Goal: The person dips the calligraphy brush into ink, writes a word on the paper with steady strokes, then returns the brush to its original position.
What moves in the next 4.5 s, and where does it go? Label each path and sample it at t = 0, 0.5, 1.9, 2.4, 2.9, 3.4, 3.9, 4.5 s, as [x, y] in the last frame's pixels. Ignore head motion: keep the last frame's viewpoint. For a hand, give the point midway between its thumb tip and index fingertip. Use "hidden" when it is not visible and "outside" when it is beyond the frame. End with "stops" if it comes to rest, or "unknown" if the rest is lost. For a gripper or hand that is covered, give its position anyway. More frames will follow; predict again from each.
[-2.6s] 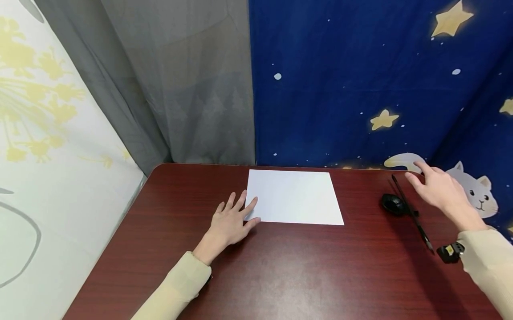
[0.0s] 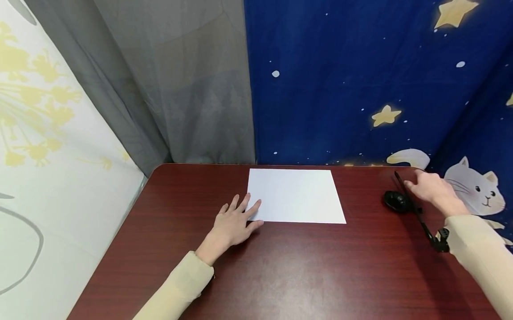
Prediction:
right hand: [409, 179] [409, 182] [404, 193] unknown

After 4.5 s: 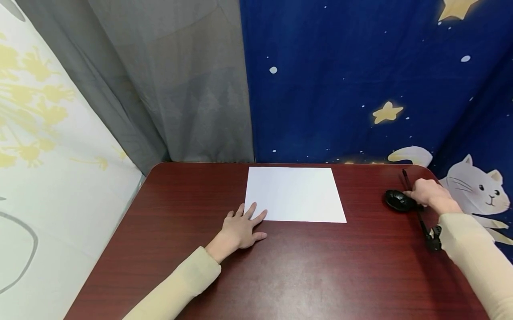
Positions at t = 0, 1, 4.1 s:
dark calligraphy brush: [418, 209] hidden [424, 188]

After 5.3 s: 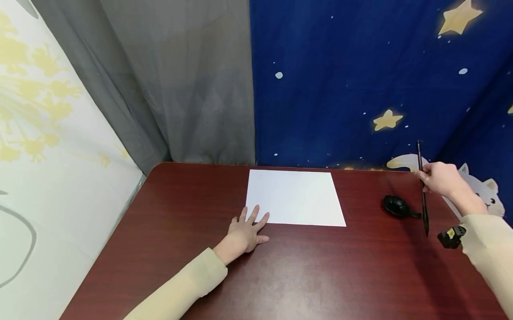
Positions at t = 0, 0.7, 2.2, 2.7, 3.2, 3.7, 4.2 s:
dark calligraphy brush: [422, 188] [427, 181] [435, 162] [434, 161] [431, 161] stops
right hand: [415, 177] [422, 169] [436, 152] [434, 154] [432, 154] [430, 157] [428, 160]

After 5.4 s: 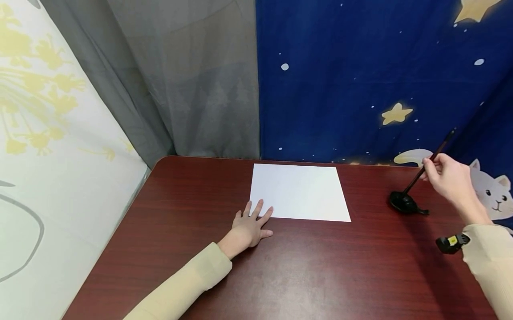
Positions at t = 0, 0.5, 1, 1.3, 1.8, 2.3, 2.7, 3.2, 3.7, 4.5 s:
dark calligraphy brush: [427, 165] [426, 165] [428, 165] [429, 165] [429, 166] [430, 167] [430, 167] [430, 166] [433, 164] [438, 157]
right hand: [423, 162] [423, 163] [425, 163] [427, 163] [427, 164] [427, 164] [429, 163] [428, 163] [431, 159] [434, 153]

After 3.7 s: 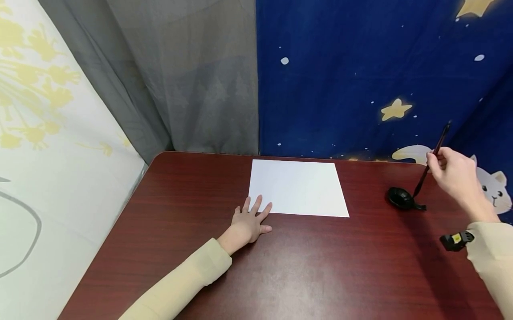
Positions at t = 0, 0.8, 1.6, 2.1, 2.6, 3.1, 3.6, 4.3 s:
dark calligraphy brush: [431, 160] [436, 152] [439, 145] [441, 140] [440, 134] [440, 131] [434, 127] [420, 123]
right hand: [429, 155] [433, 149] [435, 141] [437, 135] [435, 130] [433, 127] [426, 123] [413, 120]

